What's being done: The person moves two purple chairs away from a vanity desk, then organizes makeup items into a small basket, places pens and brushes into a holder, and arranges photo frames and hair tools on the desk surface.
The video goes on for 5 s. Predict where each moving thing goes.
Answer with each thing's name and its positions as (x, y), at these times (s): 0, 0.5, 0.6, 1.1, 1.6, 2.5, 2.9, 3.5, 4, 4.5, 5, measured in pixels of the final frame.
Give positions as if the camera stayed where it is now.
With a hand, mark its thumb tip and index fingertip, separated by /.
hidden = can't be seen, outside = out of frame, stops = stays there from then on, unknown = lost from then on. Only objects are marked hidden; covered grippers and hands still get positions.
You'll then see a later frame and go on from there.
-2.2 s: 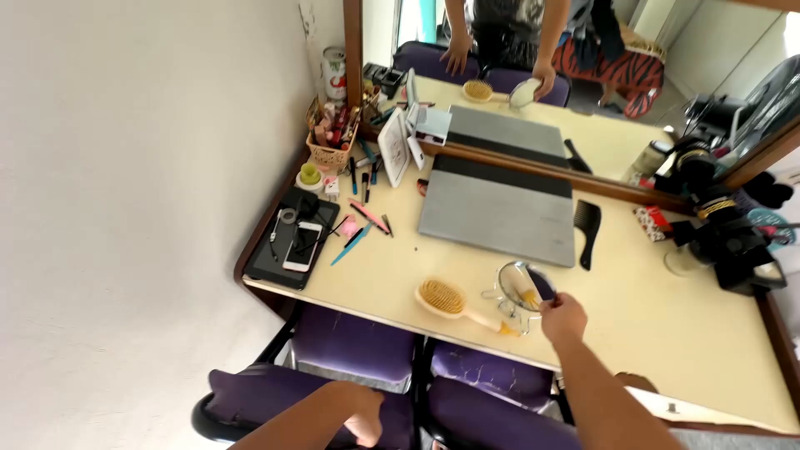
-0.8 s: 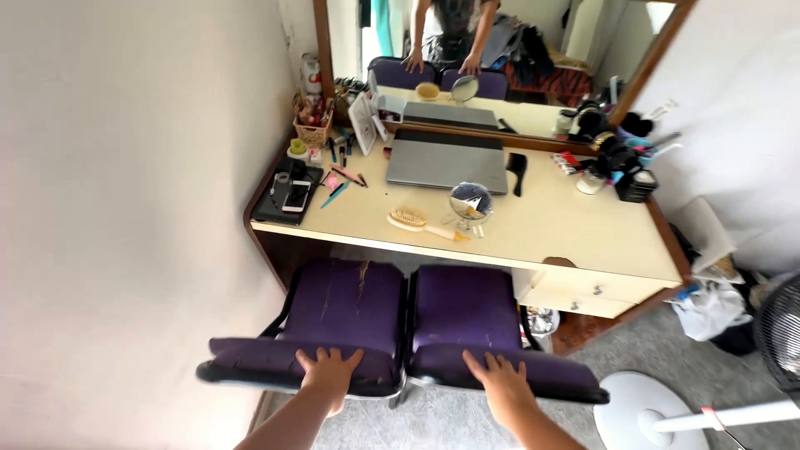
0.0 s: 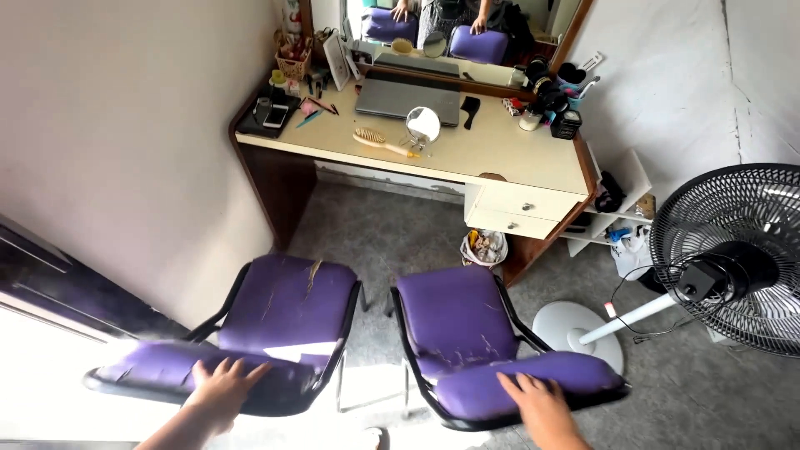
purple chair: (260, 340) (261, 382) (261, 387) (262, 404) (262, 404) hidden hidden hidden hidden hidden hidden
purple chair: (481, 350) (491, 355) (493, 357) (502, 361) hidden hidden hidden hidden hidden hidden hidden
red lip gloss tube: hidden hidden hidden hidden hidden hidden (301, 72) (301, 81) (307, 45) (307, 76) (312, 83)

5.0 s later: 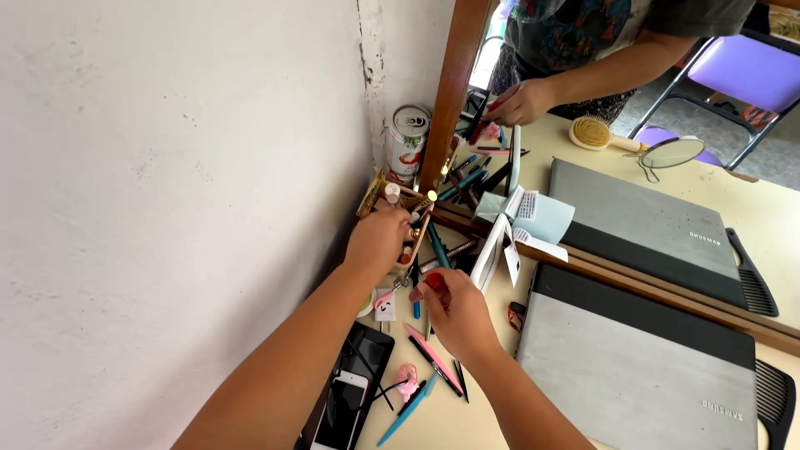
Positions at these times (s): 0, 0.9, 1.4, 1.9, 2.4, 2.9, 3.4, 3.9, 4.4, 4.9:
red lip gloss tube: (429, 286) (410, 299) (416, 300) (396, 300) (385, 331) stops
left hand: (405, 228)/(405, 225) (395, 248)/(394, 234) (371, 228)/(369, 223) (356, 266)/(374, 254) (343, 297)/(352, 281) (346, 283)/(356, 268) (366, 244)/(360, 244) (367, 271)/(362, 254) (376, 239)/(375, 228) (377, 253)/(382, 240)
right hand: (425, 287)/(426, 279) (414, 297)/(412, 293) (426, 293)/(420, 299) (398, 295)/(403, 279) (409, 305)/(414, 281) (402, 261)/(413, 246) (398, 261)/(402, 249) (390, 250)/(395, 238) (388, 255)/(376, 237) (406, 263)/(391, 248)

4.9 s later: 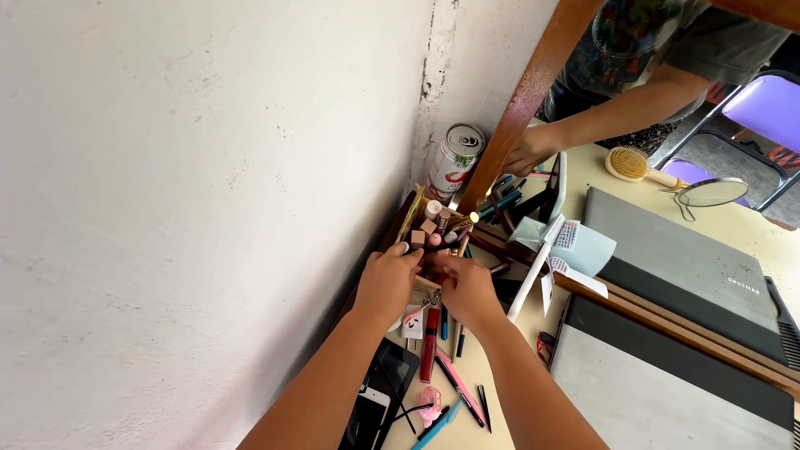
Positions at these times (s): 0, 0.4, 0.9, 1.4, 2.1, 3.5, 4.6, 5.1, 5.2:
white photo frame: (532, 271) (532, 271) (532, 271) (532, 271) (532, 271) (532, 271) (532, 305) (542, 303) (542, 303)
left hand: (417, 264)/(421, 252) (416, 270)/(423, 253) (404, 276)/(414, 263) (404, 280)/(421, 272) (395, 288)/(409, 274) (391, 302)/(408, 290) (417, 304)/(428, 295) (435, 339)/(432, 339) (431, 343)/(429, 344)
right hand: (448, 277)/(433, 261) (447, 263)/(442, 252) (438, 261)/(428, 247) (442, 262)/(426, 240) (467, 256)/(464, 239) (456, 257)/(464, 257) (516, 337)/(564, 321) (484, 326)/(493, 339) (459, 300)/(481, 288)

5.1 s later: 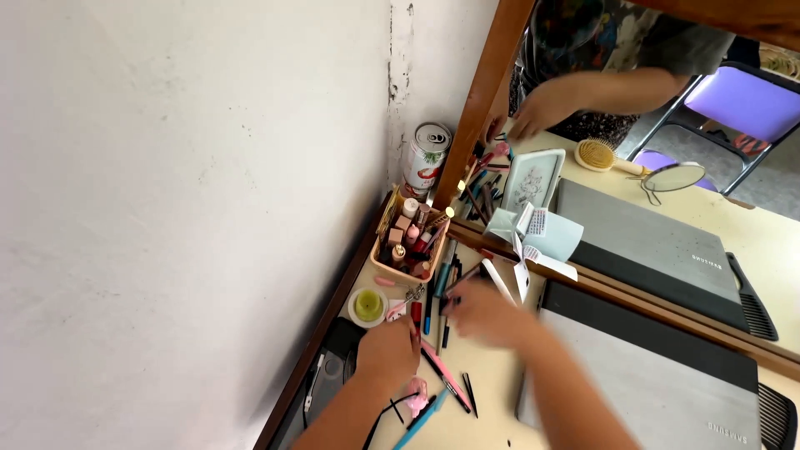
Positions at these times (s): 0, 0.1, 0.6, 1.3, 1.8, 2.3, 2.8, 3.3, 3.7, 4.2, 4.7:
bunch of makeup pens and mascara: (441, 284) (441, 284) (440, 309) (444, 305) (510, 365) (501, 386) (495, 379) (471, 375) (437, 375) (433, 368) (440, 337)
left hand: (414, 338)/(411, 338) (411, 343)/(409, 344) (402, 345)/(401, 350) (405, 342)/(412, 338) (429, 368)/(440, 372) (440, 326)/(465, 317) (434, 320)/(437, 337) (477, 348)/(473, 367) (456, 341)/(459, 339) (457, 336)/(452, 336) (451, 328)/(441, 324)
right hand: (457, 320)/(467, 333) (436, 298)/(458, 285) (435, 284)/(459, 266) (442, 323)/(446, 291) (501, 362)/(499, 342) (482, 354)/(480, 332) (490, 329)/(491, 315) (462, 325)/(467, 311) (469, 357)/(481, 316) (456, 358)/(454, 315) (457, 314)/(421, 310)

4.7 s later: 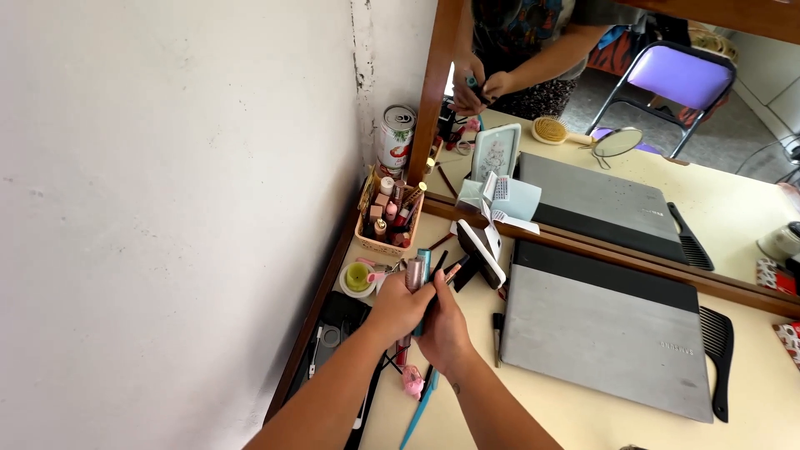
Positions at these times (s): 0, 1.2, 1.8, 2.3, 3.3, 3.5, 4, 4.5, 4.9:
red lip gloss tube: (402, 352) (402, 352) (402, 352) (402, 352) (400, 354) (403, 335) (414, 277) (429, 233) (409, 222)
bunch of makeup pens and mascara: (422, 283) (401, 205) (391, 204) stops
brown makeup pencil: (440, 241) hidden hidden (433, 253) (405, 204) hidden hidden hidden hidden
black hair tie: hidden (399, 312) (399, 312) (399, 312) hidden hidden (410, 269) (359, 259) (352, 265)
left hand: (433, 282)/(425, 281) (408, 208)/(392, 174) (396, 229)/(394, 208) (388, 248)/(402, 238) (405, 311)/(409, 307) (408, 308)/(407, 300) (410, 268)/(410, 257) (361, 251)/(357, 237) (358, 264)/(359, 249)
right hand: (437, 270)/(406, 273) (419, 211)/(421, 209) (417, 228)/(420, 220) (428, 267)/(425, 260) (393, 224)/(391, 194) (396, 221)/(391, 181) (420, 295)/(422, 262) (438, 236)/(442, 229) (417, 217)/(424, 220)

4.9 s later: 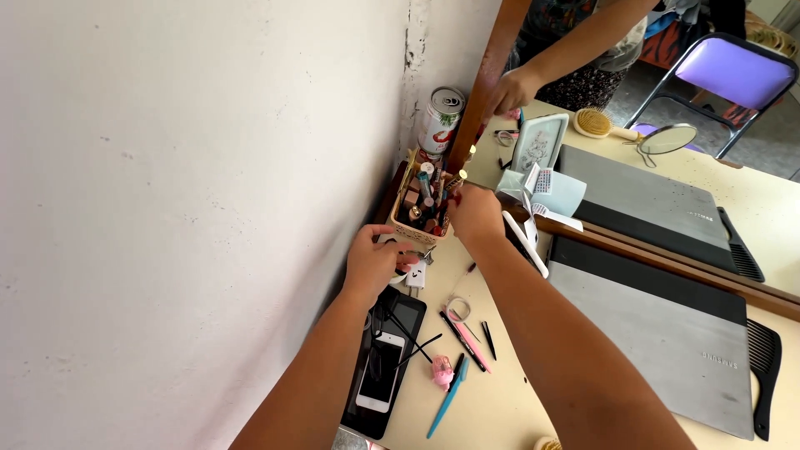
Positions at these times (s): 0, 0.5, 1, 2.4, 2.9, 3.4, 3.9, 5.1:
pink and black makeup pencils: (465, 340) (465, 340) (465, 340) (451, 195) hidden hidden hidden hidden
black hair tie: (390, 249) hidden hidden (408, 262) (420, 270) (394, 267) (402, 271) (408, 278)
clear hair tie ring: (458, 309) (458, 309) hidden (416, 272) (427, 277) (404, 274) hidden hidden
short black makeup brush: (536, 318) (536, 318) (536, 318) (536, 318) (536, 318) (536, 318) (536, 318) (470, 230)
left hand: (393, 248)/(393, 233) (447, 303)/(453, 283) (449, 308)/(448, 310) (411, 271)/(427, 263) (425, 283)/(435, 276) (401, 271)/(409, 264) (408, 275)/(415, 267) (422, 283)/(417, 273)
right hand: (452, 204)/(458, 207) (421, 199)/(441, 195) (472, 335)/(479, 327) (427, 201)/(429, 181) (456, 290)/(451, 291) (450, 217)/(449, 215) (461, 286)/(459, 291) (466, 237)/(472, 240)

